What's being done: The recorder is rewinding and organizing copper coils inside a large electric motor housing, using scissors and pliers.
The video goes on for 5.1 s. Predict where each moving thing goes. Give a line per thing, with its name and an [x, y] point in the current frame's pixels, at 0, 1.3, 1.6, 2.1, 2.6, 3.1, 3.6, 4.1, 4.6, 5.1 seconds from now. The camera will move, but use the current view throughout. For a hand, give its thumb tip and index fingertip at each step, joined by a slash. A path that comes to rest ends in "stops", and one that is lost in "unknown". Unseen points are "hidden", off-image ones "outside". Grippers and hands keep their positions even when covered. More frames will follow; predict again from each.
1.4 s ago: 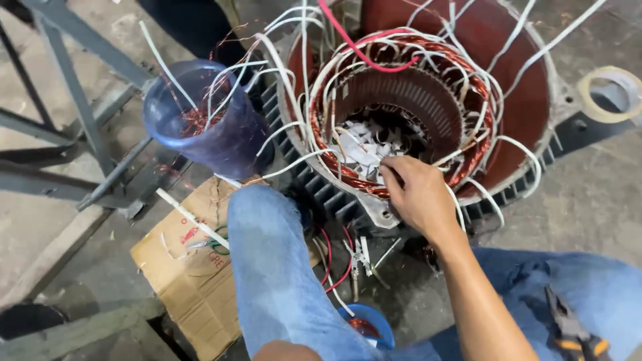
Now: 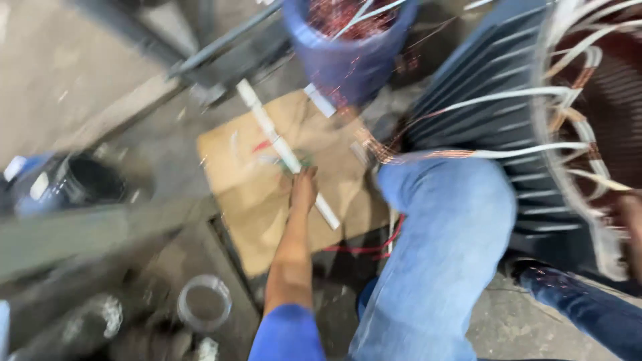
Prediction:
green-handled scissors: [295, 164] [523, 304] outside outside outside outside outside outside [598, 191] outside
thin copper lead wire: hidden hidden hidden hidden hidden [593, 210] [611, 218] [629, 218] [601, 207] [629, 209]
left hand: [312, 181]/[312, 173] outside outside outside outside [598, 193]/[609, 183] [626, 210]/[639, 193] outside/[636, 185] [613, 193]/[600, 190] [629, 189]/[635, 188]
right hand: [621, 179]/[615, 174] outside outside outside outside outside outside outside [614, 224]/[618, 217] outside

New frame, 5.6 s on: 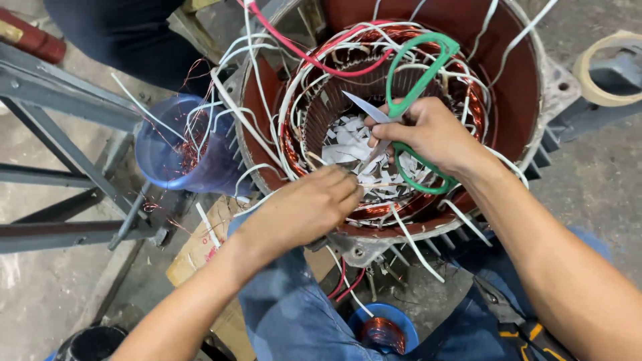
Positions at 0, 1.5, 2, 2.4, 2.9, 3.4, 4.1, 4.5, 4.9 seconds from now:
green-handled scissors: [404, 128] [342, 192] [386, 139] [389, 130] [378, 143] [373, 150] [372, 154] [362, 169] [368, 150]
thin copper lead wire: [365, 178] [310, 167] [346, 174] [363, 188] [331, 155] [334, 155] [332, 168] [327, 171] [333, 170]
left hand: [346, 192]/[362, 187] [287, 158]/[300, 157] [341, 191]/[350, 181] [344, 182]/[363, 175] [316, 176]/[332, 167] [320, 175]/[328, 173] [317, 188]/[329, 178] [315, 183]/[324, 170] [315, 186]/[324, 169]
right hand: [376, 129]/[371, 118] [359, 164]/[360, 167] [363, 140]/[366, 116] [362, 136]/[369, 113] [358, 157]/[355, 148] [353, 167]/[353, 162] [353, 172]/[356, 163] [354, 179]/[351, 166] [358, 183]/[359, 172]

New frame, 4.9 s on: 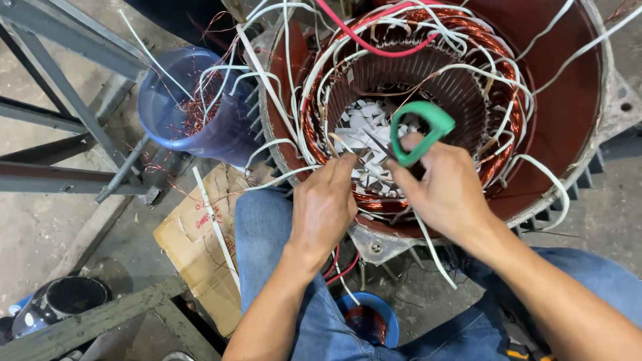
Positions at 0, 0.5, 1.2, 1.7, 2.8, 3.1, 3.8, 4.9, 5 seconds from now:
green-handled scissors: [406, 145] [443, 151] [465, 157] [479, 149] [432, 204] [443, 192] [446, 199] [421, 232] [436, 212]
thin copper lead wire: [366, 160] [386, 175] [408, 171] [409, 177] [393, 180] [392, 184] [392, 179] [379, 205] [380, 200]
left hand: [344, 174]/[357, 157] [365, 189]/[378, 176] [383, 191]/[396, 162] [385, 189]/[396, 175] [374, 191]/[380, 179] [375, 192]/[381, 179] [376, 194]/[386, 183] [364, 187]/[362, 183] [363, 190]/[361, 186]
right hand: [390, 178]/[392, 167] [408, 149]/[410, 117] [429, 153]/[448, 133] [442, 147]/[469, 124] [415, 204]/[424, 203] [409, 202]/[414, 195] [408, 205]/[413, 196] [402, 228]/[408, 229] [407, 226]/[412, 217]

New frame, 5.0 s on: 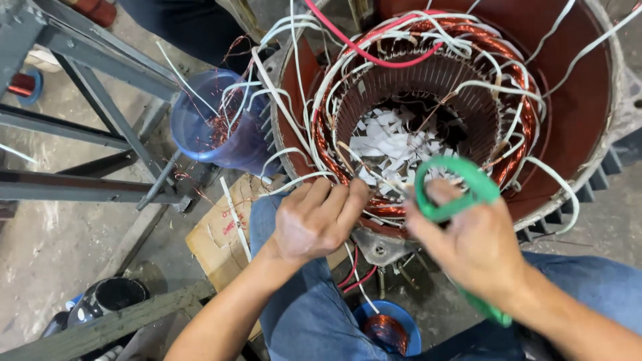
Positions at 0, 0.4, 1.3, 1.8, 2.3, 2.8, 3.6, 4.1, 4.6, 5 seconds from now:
green-handled scissors: [433, 201] [426, 219] [430, 212] [456, 166] [466, 158] [481, 150] [440, 204] [407, 242] [411, 249] [475, 194]
thin copper lead wire: [377, 191] [373, 189] [384, 188] [387, 177] [407, 188] [417, 169] [376, 176] [375, 180] [374, 180] [370, 189]
left hand: [360, 181]/[357, 178] [353, 176]/[354, 171] [364, 190]/[381, 204] [369, 198]/[386, 183] [380, 220]/[399, 205] [392, 194]/[403, 184] [345, 192]/[352, 194] [350, 195]/[355, 199] [366, 204]/[375, 206] [358, 195]/[370, 199]
right hand: [405, 216]/[410, 206] [401, 213]/[402, 215] [405, 206]/[413, 200] [419, 161]/[425, 129] [433, 157]/[424, 130] [439, 143]/[436, 114] [420, 174]/[424, 176] [405, 197]/[407, 204] [410, 203]/[417, 213] [430, 187]/[437, 182]

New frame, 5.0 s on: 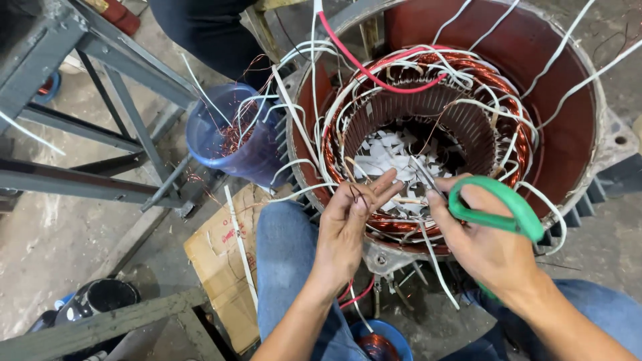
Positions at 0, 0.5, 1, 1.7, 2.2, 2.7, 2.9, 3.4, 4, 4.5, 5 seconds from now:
green-handled scissors: [469, 206] [432, 218] [438, 221] [464, 187] [461, 211] [407, 248] [419, 253] [409, 259] [445, 208] [431, 224] [442, 222]
thin copper lead wire: [375, 194] [384, 188] [387, 198] [394, 201] [388, 193] [386, 201] [389, 201] [389, 204] [390, 196] [396, 202] [394, 213]
left hand: [364, 197]/[374, 203] [375, 199]/[384, 204] [382, 214]/[392, 216] [367, 199]/[388, 204] [361, 194]/[379, 201] [368, 196]/[379, 209] [369, 197]/[380, 209] [368, 196]/[379, 209] [366, 195]/[375, 209] [369, 196]/[380, 208] [358, 219]/[372, 208]
right hand: [429, 197]/[436, 192] [414, 206]/[415, 201] [409, 215]/[413, 217] [424, 174]/[422, 150] [420, 202]/[421, 185] [406, 208]/[397, 198] [415, 214]/[403, 192] [407, 201]/[408, 196] [425, 189]/[425, 185] [422, 202]/[421, 191] [419, 220]/[421, 222]

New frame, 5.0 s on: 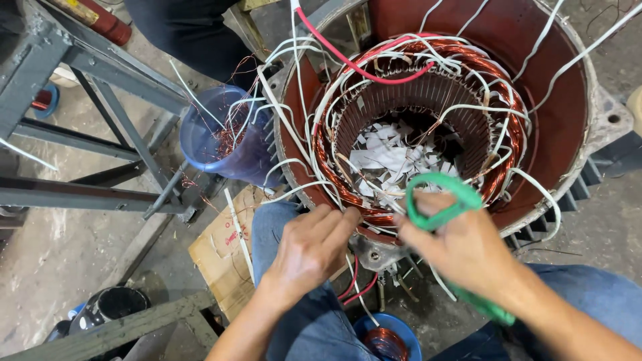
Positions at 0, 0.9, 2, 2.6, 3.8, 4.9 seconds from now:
green-handled scissors: [426, 221] [434, 221] [444, 272] [454, 321] [424, 316] [460, 308]
thin copper lead wire: [377, 215] [373, 224] [404, 277] [399, 256] [398, 280] [394, 278]
left hand: [341, 223]/[354, 211] [360, 241]/[364, 230] [398, 293]/[406, 304] [385, 268]/[399, 267] [384, 289]/[395, 296] [375, 296]/[386, 287]
right hand: [403, 220]/[406, 222] [393, 215]/[392, 198] [409, 276]/[412, 250] [416, 326]/[405, 298] [411, 297]/[397, 282] [427, 298]/[430, 289]

